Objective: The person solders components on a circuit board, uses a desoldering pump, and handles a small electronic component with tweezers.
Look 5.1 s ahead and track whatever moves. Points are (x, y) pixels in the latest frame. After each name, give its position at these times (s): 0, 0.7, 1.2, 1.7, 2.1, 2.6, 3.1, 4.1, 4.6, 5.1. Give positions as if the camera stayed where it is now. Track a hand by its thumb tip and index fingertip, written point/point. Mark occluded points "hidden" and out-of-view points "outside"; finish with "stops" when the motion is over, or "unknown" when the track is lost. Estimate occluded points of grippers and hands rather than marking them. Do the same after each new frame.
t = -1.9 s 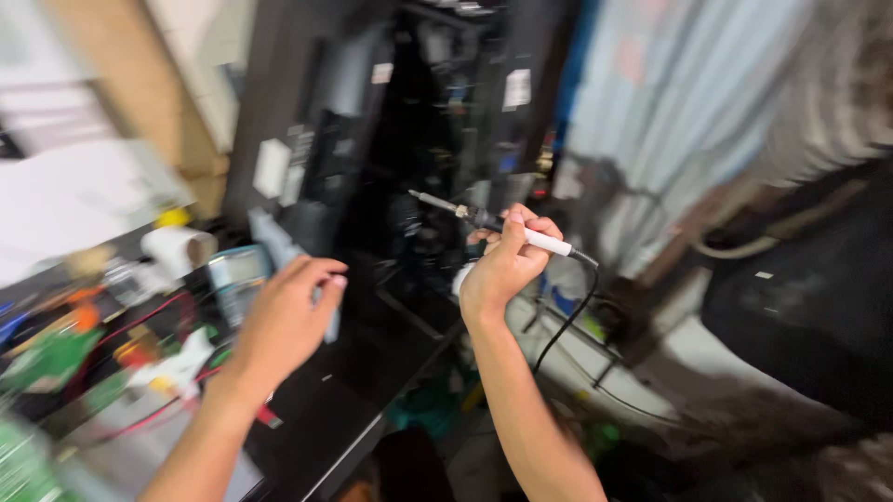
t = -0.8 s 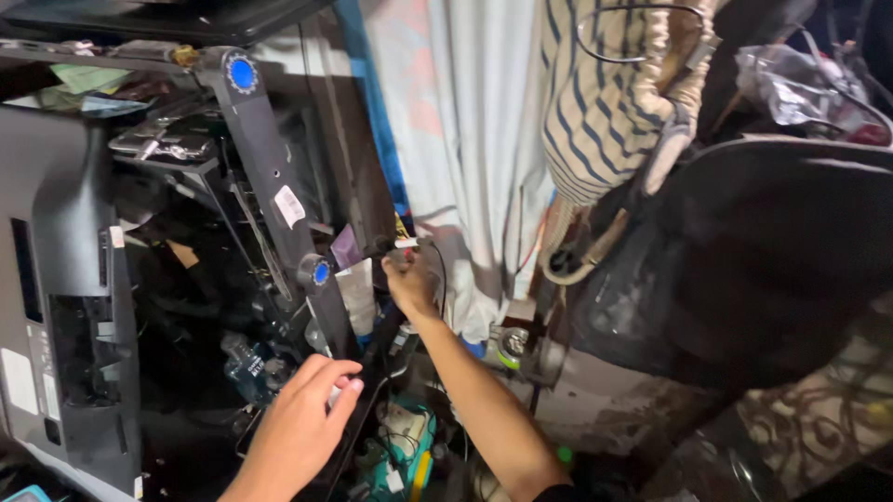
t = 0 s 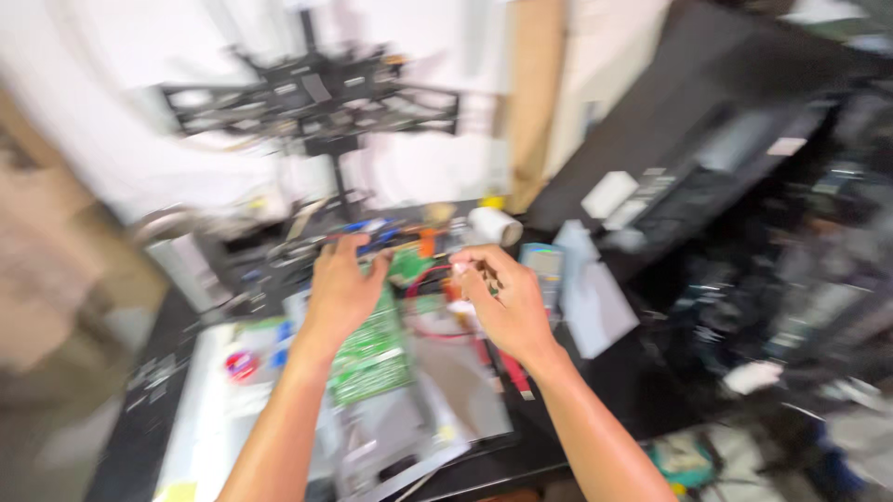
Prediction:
orange and green circuit board: (367, 349) (217, 385) (7, 488) outside outside outside outside outside outside outside
left hand: (383, 257)/(361, 237) (318, 314)/(245, 295) (163, 362)/(109, 356) outside/(4, 428) outside outside/(53, 427) outside/(71, 426) outside/(79, 432) stops
right hand: (464, 268)/(457, 262) (339, 305)/(338, 297) (176, 388)/(177, 371) (138, 434)/(122, 425) outside outside outside outside outside outside

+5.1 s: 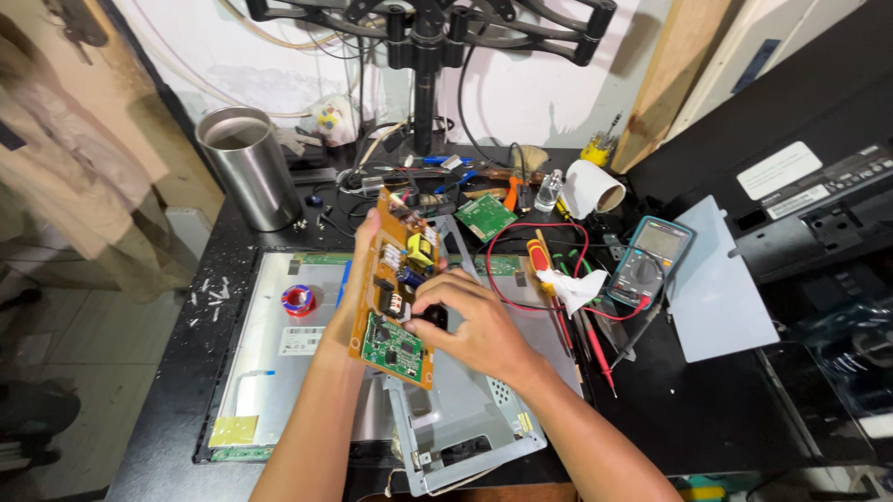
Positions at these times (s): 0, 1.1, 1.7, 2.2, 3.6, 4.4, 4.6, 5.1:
orange and green circuit board: (399, 289) (431, 283) (420, 283) (420, 286) (437, 291) (438, 291) (438, 291) (430, 289)
crumpled white tissue: (572, 287) (572, 287) (578, 306) (572, 305) (583, 330) stops
left hand: (371, 209)/(424, 233) (376, 212)/(448, 231) (357, 219)/(440, 232) (359, 219)/(440, 233) (385, 219)/(461, 229) (388, 218)/(463, 226) (387, 219)/(461, 228) (373, 218)/(453, 226)
right hand: (413, 328)/(420, 310) (581, 270)/(587, 253) (577, 281)/(572, 272) (578, 284)/(564, 277) (573, 277)/(575, 271) (569, 287)/(569, 283) (563, 287)/(565, 283) (561, 295)/(566, 287)

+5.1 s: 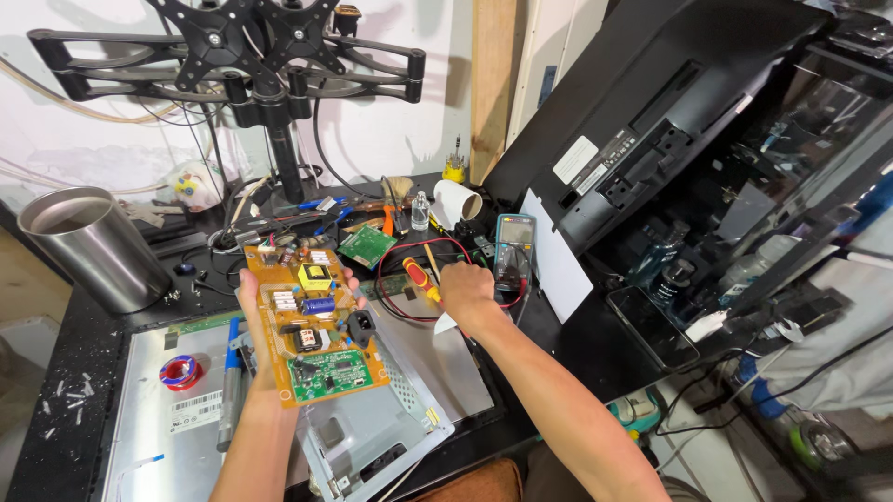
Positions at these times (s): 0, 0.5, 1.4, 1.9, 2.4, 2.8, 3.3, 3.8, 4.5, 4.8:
orange and green circuit board: (314, 321) (295, 323) (263, 317) (264, 317) (261, 320) stops
metal tweezers: hidden (408, 245) (358, 292) (353, 299) (350, 307) (349, 306) (344, 309) stops
left hand: (239, 268)/(323, 258) (206, 278)/(298, 247) (158, 297)/(244, 242) (165, 299)/(251, 247) (163, 302)/(251, 248) (163, 303)/(252, 248) (157, 303)/(243, 249) unknown
right hand: (452, 298)/(456, 290) (415, 231)/(414, 221) (357, 294)/(362, 282) (353, 302)/(361, 288) (355, 306)/(362, 303) (354, 305)/(361, 299) (352, 311)/(359, 302) (349, 313)/(356, 303) (347, 315)/(354, 307) (347, 315)/(360, 311)

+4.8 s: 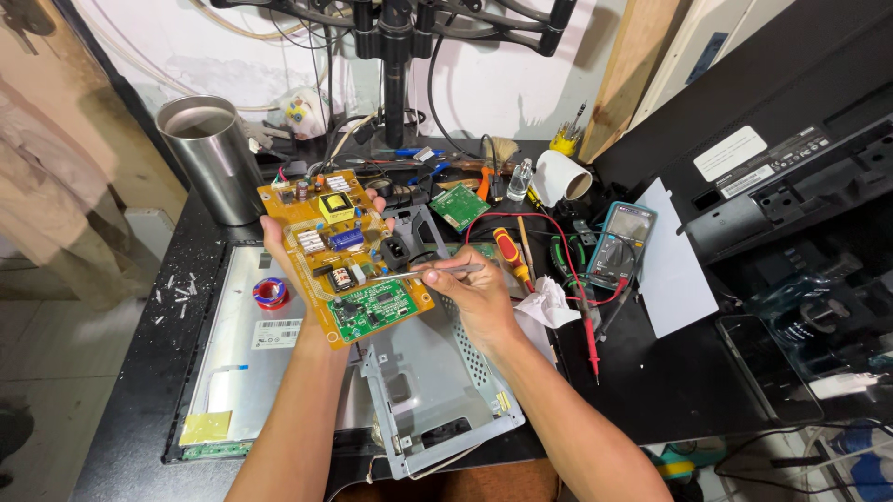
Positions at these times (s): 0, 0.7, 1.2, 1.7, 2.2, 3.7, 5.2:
orange and green circuit board: (343, 255) (344, 257) (344, 258) (342, 255) (346, 258) (416, 285) (403, 288)
metal tweezers: (427, 273) (429, 273) (429, 275) (429, 274) (435, 264) (526, 208) (470, 252)
left hand: (260, 217)/(343, 181) (264, 216)/(347, 185) (263, 218)/(347, 185) (262, 209)/(345, 183) (267, 211)/(350, 186) (446, 235)/(375, 204) (386, 248)/(387, 232)
right hand: (430, 274)/(443, 273) (429, 275)/(442, 275) (432, 276)/(446, 279) (433, 276)/(446, 278) (446, 263)/(454, 266) (546, 213)/(537, 215) (492, 226)/(474, 240)

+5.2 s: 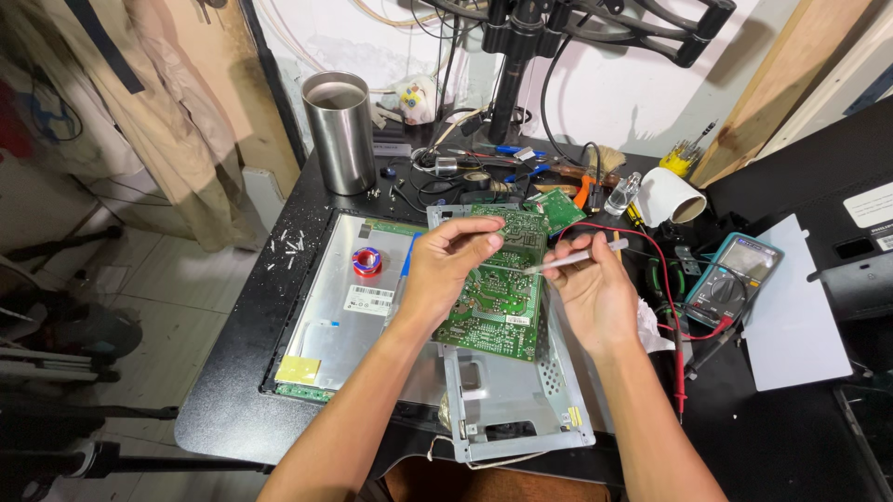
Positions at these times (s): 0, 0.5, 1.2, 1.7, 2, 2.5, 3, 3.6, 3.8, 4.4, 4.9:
metal tweezers: (575, 258) (580, 244) (570, 249) (552, 260) (540, 260) (545, 211) (659, 140) (670, 168) (666, 170) (655, 175) (655, 170)
small green disc component: hidden hidden (509, 231) (511, 212) (512, 199) (514, 174) (621, 107) (618, 129) (611, 134) (594, 144) (593, 144)
left hand: (494, 240)/(496, 224) (497, 241)/(498, 229) (495, 240)/(491, 215) (515, 253)/(522, 246) (505, 243)/(513, 239) (533, 201)/(540, 183) (546, 153)/(548, 95) (583, 164)/(590, 129) (584, 171)/(586, 137) (576, 170)/(572, 148) (578, 171)/(573, 147)
right hand: (604, 235)/(582, 246) (605, 239)/(581, 236) (572, 251)/(567, 233) (548, 269)/(549, 256) (535, 275)/(531, 254) (558, 227)/(555, 203) (675, 160)/(672, 137) (691, 184)/(693, 154) (686, 188)/(687, 161) (674, 193)/(675, 166) (676, 189)/(677, 165)

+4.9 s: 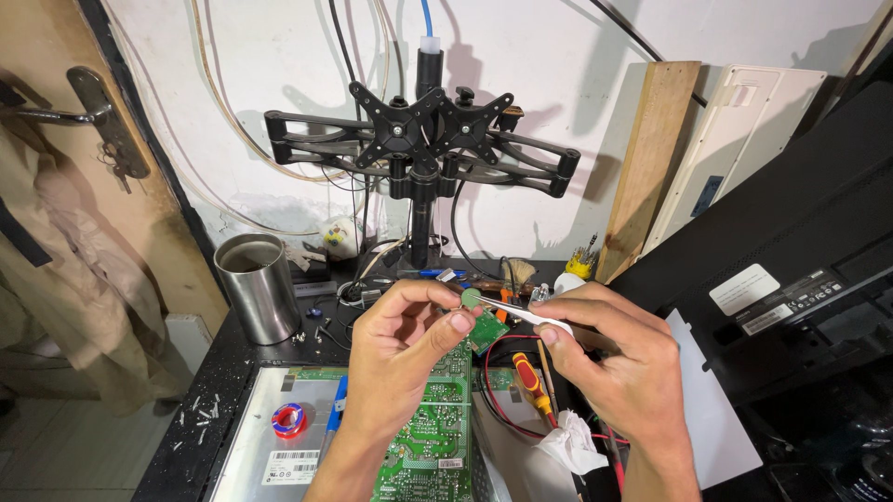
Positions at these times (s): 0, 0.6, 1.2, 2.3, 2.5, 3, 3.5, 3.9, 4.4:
orange and green circuit board: (427, 420) (427, 420) (427, 420) (427, 420) (427, 420) (431, 417) (435, 422) (399, 378) (395, 374)
metal tweezers: (525, 314) (531, 302) (551, 268) (495, 295) (497, 299) (516, 335) (511, 342) (486, 357) (431, 399)
small green disc component: (470, 297) (479, 285) (524, 231) (469, 262) (470, 267) (504, 306) (493, 316) (456, 343) (403, 382)
left hand: (462, 322)/(457, 300) (466, 316)/(459, 288) (455, 299)/(467, 283) (419, 330)/(427, 317) (400, 355)/(396, 344) (469, 416)/(430, 358) (481, 438)/(429, 359) (390, 361)/(409, 335) (340, 345)/(397, 332)
right hand: (544, 328)/(541, 308) (554, 317)/(549, 297) (574, 283)/(559, 277) (513, 314)/(515, 308) (512, 316)/(510, 312) (522, 349)/(520, 346) (520, 360)/(519, 356) (497, 377)/(497, 366) (451, 422)/(448, 405)

